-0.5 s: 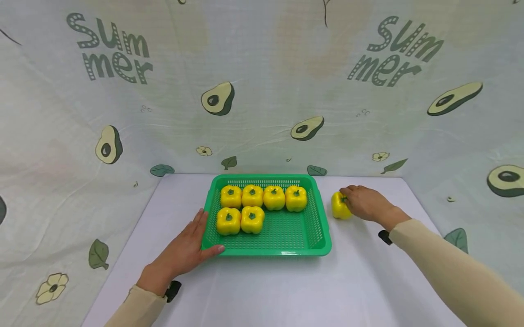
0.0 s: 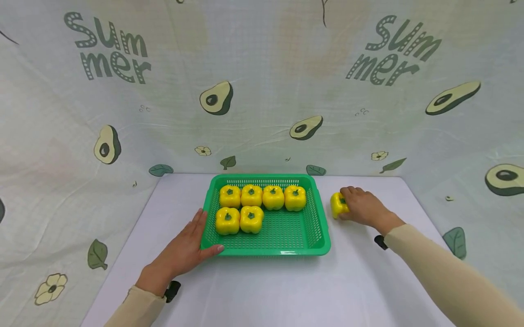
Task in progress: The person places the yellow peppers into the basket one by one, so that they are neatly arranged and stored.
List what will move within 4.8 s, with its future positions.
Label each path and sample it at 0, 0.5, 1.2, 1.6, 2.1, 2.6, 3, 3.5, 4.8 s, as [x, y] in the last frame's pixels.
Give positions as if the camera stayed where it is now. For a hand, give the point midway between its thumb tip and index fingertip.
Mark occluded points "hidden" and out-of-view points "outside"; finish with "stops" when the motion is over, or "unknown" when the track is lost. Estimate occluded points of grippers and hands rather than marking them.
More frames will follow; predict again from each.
yellow bell pepper: [341, 205] [341, 205] [340, 193] [322, 189] [286, 203] [274, 215] [272, 219] stops
right hand: [344, 208] [344, 208] [345, 197] [326, 193] [289, 207] [277, 220] stops

